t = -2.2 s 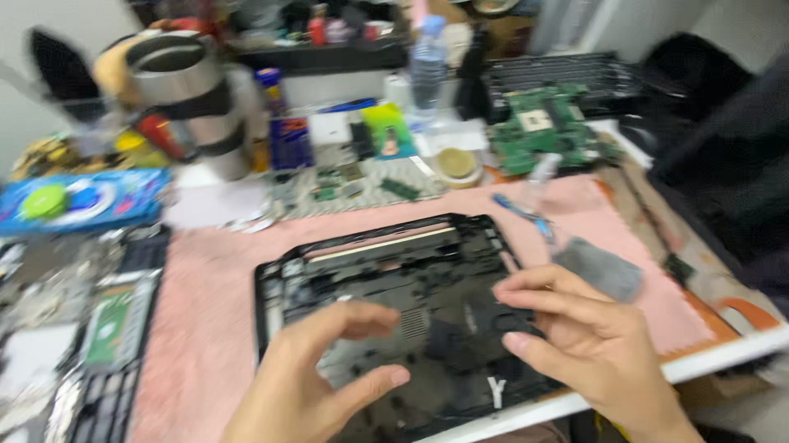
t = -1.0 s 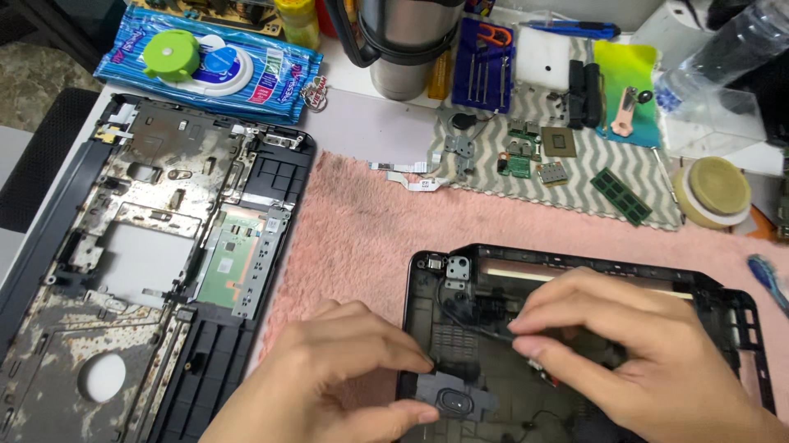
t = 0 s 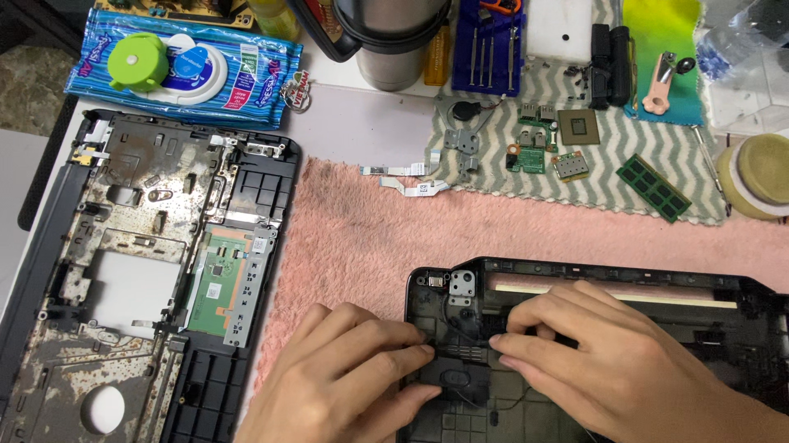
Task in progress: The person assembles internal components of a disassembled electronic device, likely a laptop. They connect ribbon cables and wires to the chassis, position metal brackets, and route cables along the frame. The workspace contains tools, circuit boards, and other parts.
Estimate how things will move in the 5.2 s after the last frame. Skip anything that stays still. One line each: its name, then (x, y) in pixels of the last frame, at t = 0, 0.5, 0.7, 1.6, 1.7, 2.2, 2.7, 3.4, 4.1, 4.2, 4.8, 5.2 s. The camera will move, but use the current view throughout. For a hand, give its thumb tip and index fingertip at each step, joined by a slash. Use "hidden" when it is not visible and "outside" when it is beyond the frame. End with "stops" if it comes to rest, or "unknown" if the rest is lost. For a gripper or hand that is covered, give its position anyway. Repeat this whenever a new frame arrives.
small black laptop speaker: (456, 379) (456, 378) (458, 373) (455, 347) (456, 346) (451, 348) (447, 346) (446, 346) (450, 358) (457, 366) (457, 364) (456, 338)
black power cable with red end and white label: (485, 343) (496, 327) (503, 301) (496, 326) (485, 329) (485, 329) (485, 329) (488, 330) (513, 332) (513, 332) (499, 318) (505, 309)
left hand: (437, 385)/(428, 356) (442, 391)/(428, 357) (443, 387)/(429, 351) (440, 369)/(434, 341) (436, 368)/(434, 338) (431, 367)/(430, 329) (423, 362)/(430, 326) (419, 360)/(426, 320) (425, 372)/(430, 336) (430, 380)/(437, 343) (433, 370)/(440, 340) (418, 343)/(432, 311)
right hand: (513, 364)/(498, 345) (541, 350)/(514, 327) (536, 287)/(519, 278) (531, 341)/(503, 318) (526, 322)/(500, 305) (459, 288)/(468, 276) (459, 290)/(469, 283) (517, 326)/(504, 301) (546, 355)/(538, 338) (546, 356)/(531, 329) (518, 288)/(505, 285) (527, 281)/(513, 278)

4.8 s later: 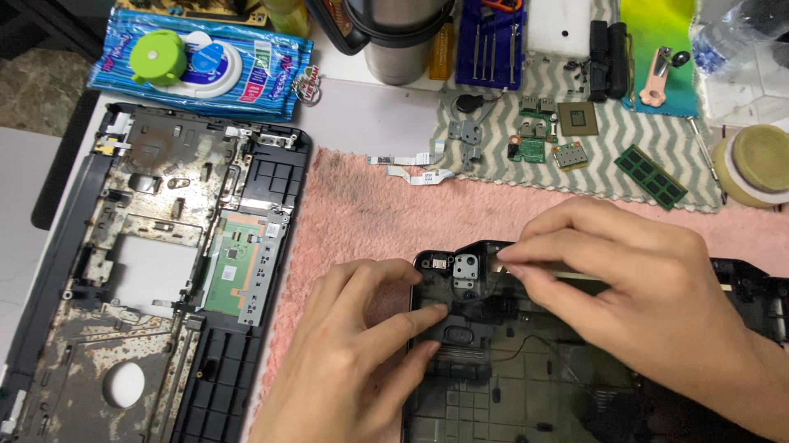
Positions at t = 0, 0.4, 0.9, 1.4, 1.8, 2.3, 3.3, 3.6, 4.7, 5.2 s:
small black laptop speaker: (459, 333) (457, 312) (457, 320) (451, 291) (449, 288) (445, 291) (437, 281) (434, 280) (449, 288) (450, 291)
black power cable with red end and white label: (497, 285) (503, 279) (509, 282) (517, 305) (511, 313) (487, 319) hidden hidden (510, 308) (523, 316)
left hand: (436, 339)/(443, 312) (422, 318)/(435, 287) (424, 330)/(431, 303) (428, 308)/(421, 280) (420, 321)/(423, 278) (423, 308)/(418, 253) (416, 276)/(426, 260) (420, 280)/(429, 254) (461, 312)/(455, 272) (458, 313)/(460, 264)
right hand: (516, 262)/(503, 259) (524, 256)/(511, 254) (527, 261)/(512, 253) (529, 299)/(521, 291) (524, 311)/(513, 308) (490, 331)/(468, 289) (476, 342)/(453, 314) (479, 346)/(464, 328) (536, 320)/(521, 296) (533, 325)/(512, 282)

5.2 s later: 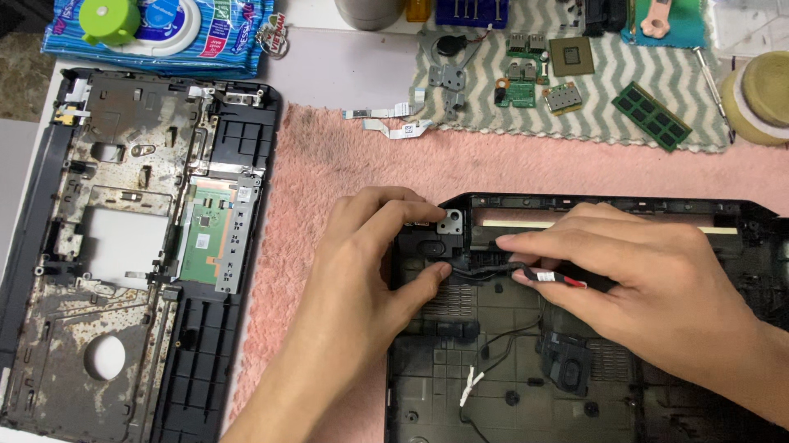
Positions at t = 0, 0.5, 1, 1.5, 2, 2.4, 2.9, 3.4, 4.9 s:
small black laptop speaker: (432, 247) (439, 243) (445, 243) (449, 242) (442, 247) (443, 247) (438, 250) (437, 249) (432, 248)
black power cable with red end and white label: (508, 268) (497, 272) (483, 275) (472, 276) (475, 276) (499, 275) (511, 271) (505, 268) (505, 293)
left hand: (442, 271)/(442, 218) (431, 267)/(441, 257) (442, 266)/(442, 251) (443, 266)/(444, 247) (442, 269)/(442, 247) (445, 264)/(450, 243) (460, 273)/(445, 243) (471, 280)/(455, 243) (452, 279)/(453, 220)
right hand: (521, 279)/(498, 234) (515, 284)/(499, 257) (521, 289)/(495, 272) (524, 320)/(480, 272) (537, 272)/(481, 265) (526, 302)/(503, 252) (537, 277)/(534, 271) (519, 275)/(510, 257) (513, 296)/(497, 285)

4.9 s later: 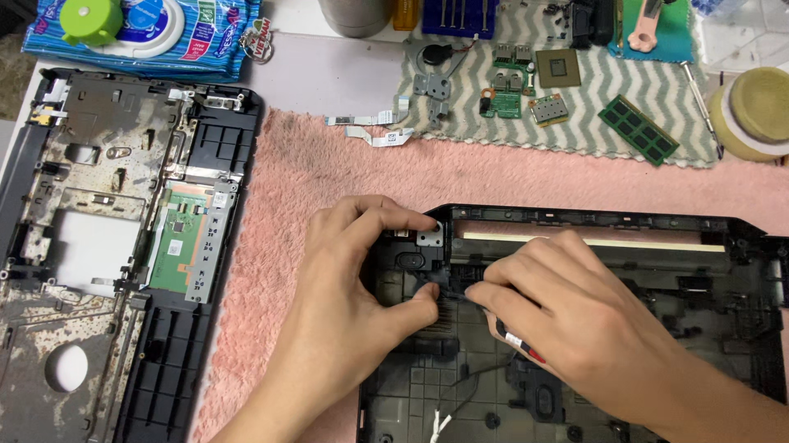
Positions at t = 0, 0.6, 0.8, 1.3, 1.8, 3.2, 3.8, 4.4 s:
black power cable with red end and white label: (483, 308) (449, 290) (444, 292) (482, 314) (496, 327) (486, 312) (474, 293) (463, 290)
left hand: (429, 292)/(431, 230) (431, 289)/(422, 235) (411, 282)/(414, 227) (439, 290)/(421, 233) (442, 288)/(418, 239) (452, 300)/(408, 224) (444, 293)/(403, 221) (444, 297)/(402, 210)
right hand: (491, 311)/(476, 299) (477, 315)/(461, 292) (473, 305)/(460, 292) (484, 292)/(475, 280) (498, 325)/(477, 294) (481, 319)/(473, 298) (473, 295)/(477, 295) (471, 290)/(469, 293)

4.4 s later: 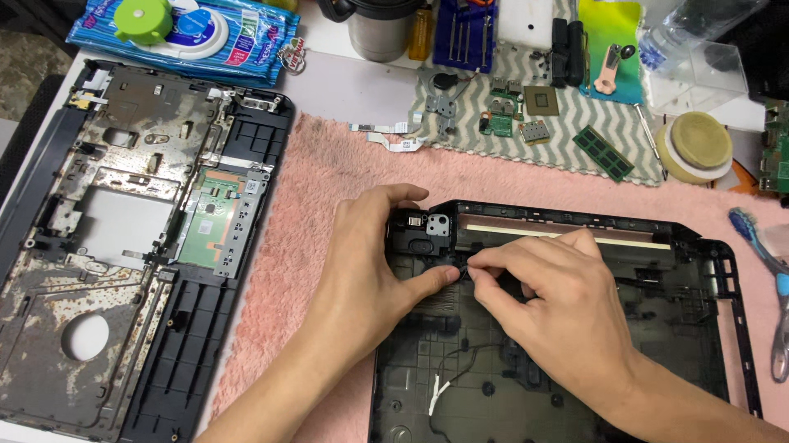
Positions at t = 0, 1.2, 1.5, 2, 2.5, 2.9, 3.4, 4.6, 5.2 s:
black power cable with red end and white label: (470, 267) (464, 273) (491, 270) (487, 273) (494, 272) (497, 266) (493, 259) (491, 259) (498, 265)
left hand: (454, 273)/(422, 197) (423, 262)/(412, 187) (436, 265)/(417, 187) (441, 272)/(427, 186) (442, 270)/(432, 184) (445, 270)/(432, 184) (444, 271)/(431, 185) (459, 272)/(428, 184) (460, 271)/(427, 182)
right hand: (476, 268)/(475, 270) (494, 280)/(472, 268) (482, 277)/(468, 271) (490, 274)/(474, 275) (478, 287)/(491, 259) (499, 269)/(503, 272) (491, 267)/(492, 260) (483, 258)/(493, 276) (504, 288)/(507, 296)

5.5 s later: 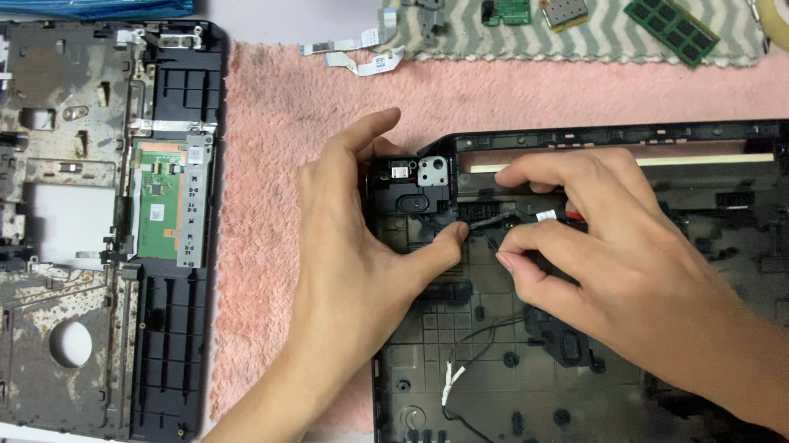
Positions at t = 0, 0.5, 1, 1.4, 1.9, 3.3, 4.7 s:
small black laptop speaker: (563, 340) (563, 340) (563, 340) (563, 340) (563, 340) (563, 340) (706, 337)
black power cable with red end and white label: (505, 218) (505, 220) (503, 220) (498, 228) (492, 232) (507, 218) (517, 212)
left hand: (454, 231)/(395, 118) (450, 231)/(390, 117) (452, 232)/(391, 120) (452, 232)/(390, 119) (461, 227)/(403, 116) (479, 225)/(394, 77) outside
right hand: (511, 254)/(519, 262) (507, 238)/(516, 235) (521, 223)/(523, 223) (521, 239)/(520, 239) (531, 249)/(504, 231) (550, 234)/(511, 212) (698, 386)/(683, 307)

